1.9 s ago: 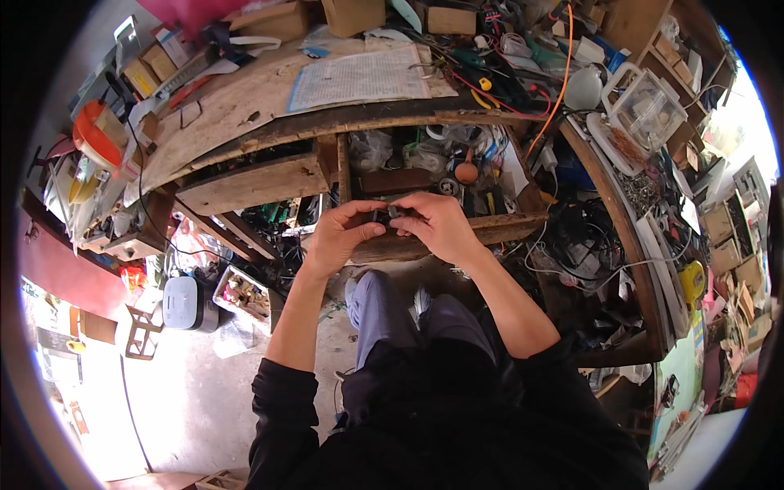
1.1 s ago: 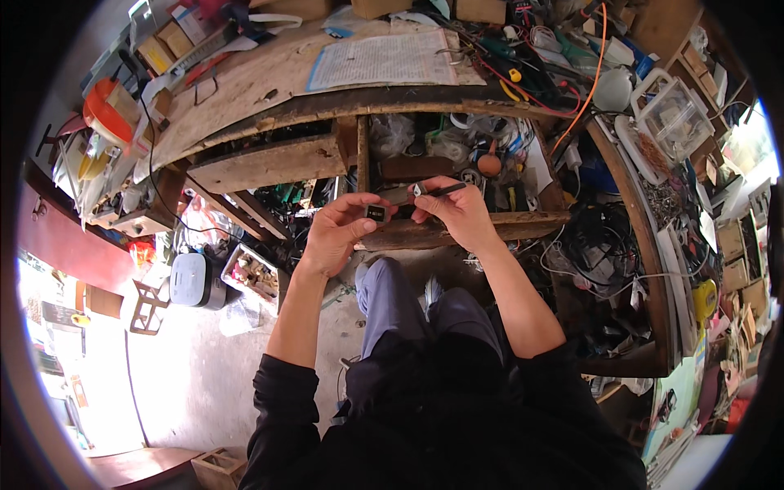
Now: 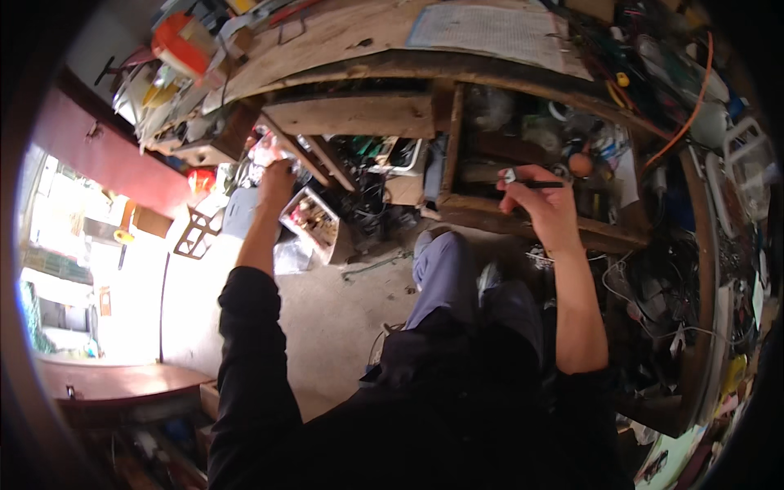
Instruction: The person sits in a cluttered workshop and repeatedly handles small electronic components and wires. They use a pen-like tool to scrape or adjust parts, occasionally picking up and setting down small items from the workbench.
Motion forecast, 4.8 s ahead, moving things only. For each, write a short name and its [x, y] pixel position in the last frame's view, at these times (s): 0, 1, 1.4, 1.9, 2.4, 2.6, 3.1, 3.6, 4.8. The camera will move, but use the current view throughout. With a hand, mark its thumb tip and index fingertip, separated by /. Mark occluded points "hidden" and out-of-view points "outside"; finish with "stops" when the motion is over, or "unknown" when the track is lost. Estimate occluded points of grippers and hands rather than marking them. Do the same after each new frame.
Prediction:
thin dark pen-like tool: [543, 185] [528, 193] [539, 186] [532, 187] [527, 194] [522, 192] [524, 192] [538, 195] [539, 192]
left hand: [297, 175]/[294, 159] [488, 194]/[481, 195] [444, 126]/[441, 122] [389, 46]/[380, 51] [436, 24]/[429, 22] [453, 24]/[446, 24] [446, 18]/[444, 20] [409, 113]/[406, 106] [392, 155]/[384, 171]
right hand: [509, 183]/[504, 176] [500, 193]/[500, 188] [506, 188]/[504, 185] [505, 189]/[503, 185] [502, 192]/[502, 188] [501, 192]/[502, 192] [502, 192]/[504, 189] [509, 193]/[508, 185] [508, 183]/[504, 179]

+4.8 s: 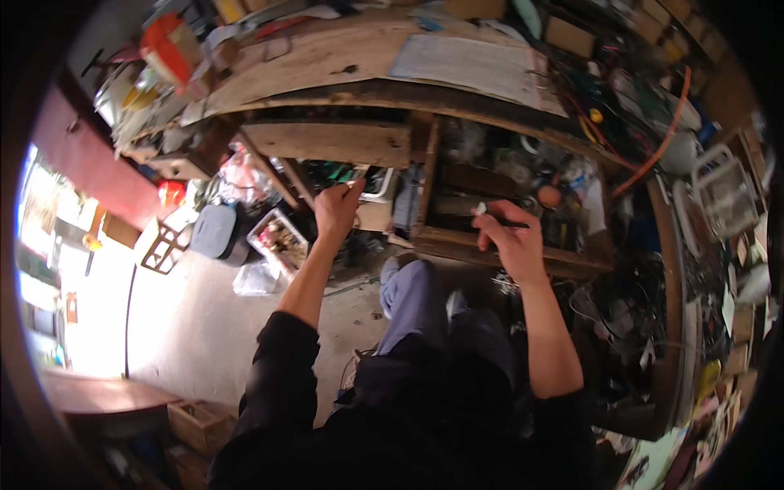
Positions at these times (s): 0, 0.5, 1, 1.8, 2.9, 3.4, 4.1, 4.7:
thin dark pen-like tool: [510, 224] [518, 227] [522, 219] [497, 251] [505, 217] [507, 218] [503, 205] [493, 248]
small silver metal component: [480, 209] [482, 213] [463, 226] [465, 233] [466, 234] [465, 237] [463, 233] [458, 234]
left hand: [364, 183]/[355, 199] [477, 227]/[480, 201] [463, 237]/[457, 219] [462, 243]/[456, 227] [464, 244]/[456, 232] [464, 244]/[456, 234] [461, 239]/[453, 226] [457, 242]/[451, 227]
right hand: [481, 217]/[476, 212] [489, 214]/[477, 219] [504, 211]/[488, 206] [479, 244]/[483, 236] [479, 226]/[479, 226] [480, 221]/[479, 222] [477, 212]/[477, 210] [477, 242]/[478, 233]

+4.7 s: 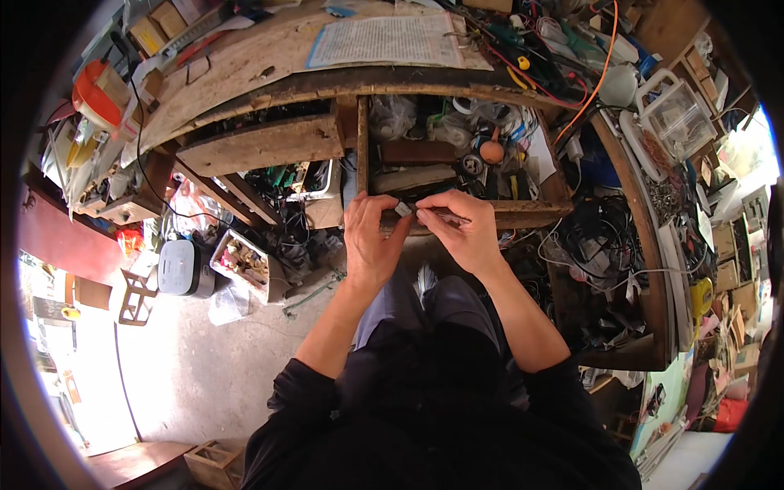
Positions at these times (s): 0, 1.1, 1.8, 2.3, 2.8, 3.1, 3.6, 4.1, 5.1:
thin dark pen-like tool: [441, 214] [432, 211] [436, 169] [435, 208] [438, 212] [426, 218] [447, 230] [432, 229] [443, 228]
small silver metal component: [403, 209] [401, 210] [401, 207] [393, 202] [400, 192] [402, 200] [417, 219] [414, 228] [410, 219]
left hand: [404, 217]/[393, 204] [404, 221]/[393, 211] [406, 216]/[392, 210] [393, 216]/[387, 197] [389, 192]/[388, 176] [396, 208]/[401, 187] [418, 231]/[428, 220] [419, 241]/[425, 228] [410, 226]/[427, 207]
right hand: [423, 213]/[423, 204] [417, 208]/[417, 203] [410, 185]/[411, 189] [410, 209]/[409, 202] [423, 210]/[411, 193] [432, 232]/[416, 207] [433, 232]/[436, 223] [435, 236]/[442, 226] [427, 227]/[435, 219]

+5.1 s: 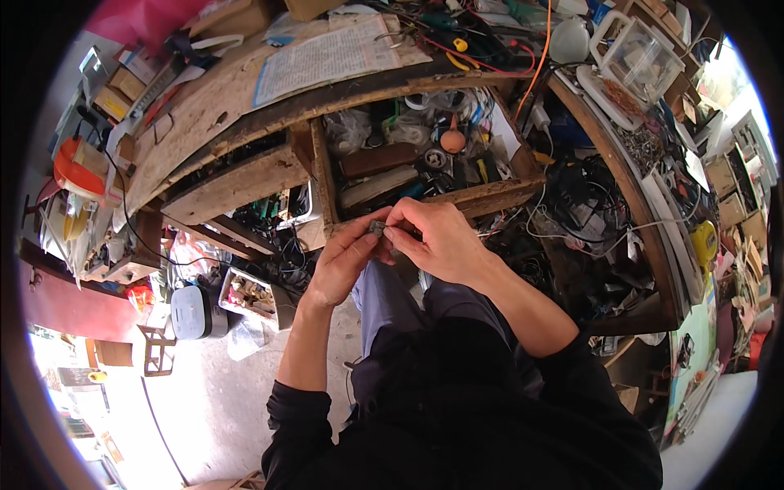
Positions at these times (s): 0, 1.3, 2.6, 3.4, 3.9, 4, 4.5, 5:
thin dark pen-like tool: [407, 230] hidden [384, 224] [371, 211] [379, 217] [378, 218] [364, 219] [366, 217]
small silver metal component: [376, 228] [370, 228] [364, 229] [359, 215] [358, 224] [357, 224] [353, 223] [347, 220]
left hand: [376, 235]/[391, 212] [371, 231]/[380, 230] [363, 236]/[370, 222] [358, 223]/[356, 204] [357, 233]/[362, 207] [356, 234]/[361, 207] [356, 234]/[353, 209] [353, 229]/[351, 206]
right hand: [391, 233]/[398, 224] [382, 228]/[387, 223] [377, 229]/[382, 220] [371, 216]/[381, 211] [370, 227]/[377, 226] [367, 228]/[374, 227] [366, 224]/[377, 218] [366, 220]/[374, 217]

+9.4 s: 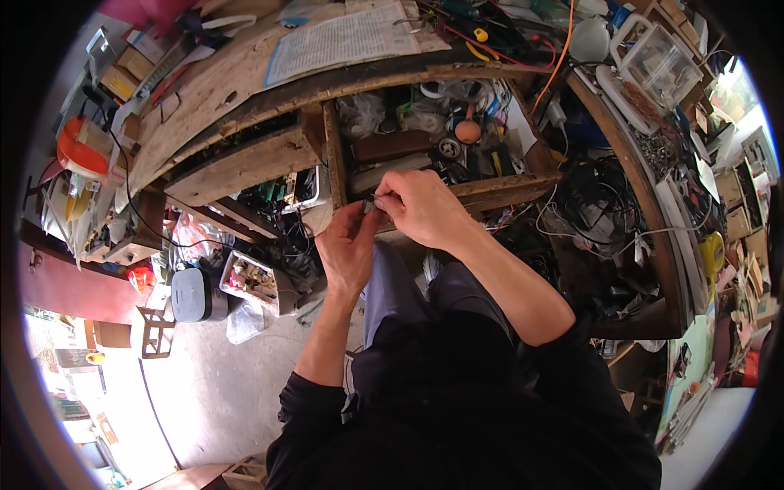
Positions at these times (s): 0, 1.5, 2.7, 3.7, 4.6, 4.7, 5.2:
thin dark pen-like tool: hidden hidden [386, 191] hidden [389, 205] stops
small silver metal component: [370, 206] [372, 211] [368, 190] [379, 223] [360, 199] [362, 201] [363, 205]
left hand: [372, 213]/[365, 205] [372, 217]/[367, 204] [367, 212]/[360, 187] [363, 219]/[376, 210] [361, 210]/[356, 185] [363, 212]/[358, 188] [364, 216]/[364, 193]
right hand: [381, 200]/[387, 199] [383, 207]/[383, 199] [376, 202]/[381, 185] [386, 237]/[383, 214] [382, 212]/[387, 200] stops

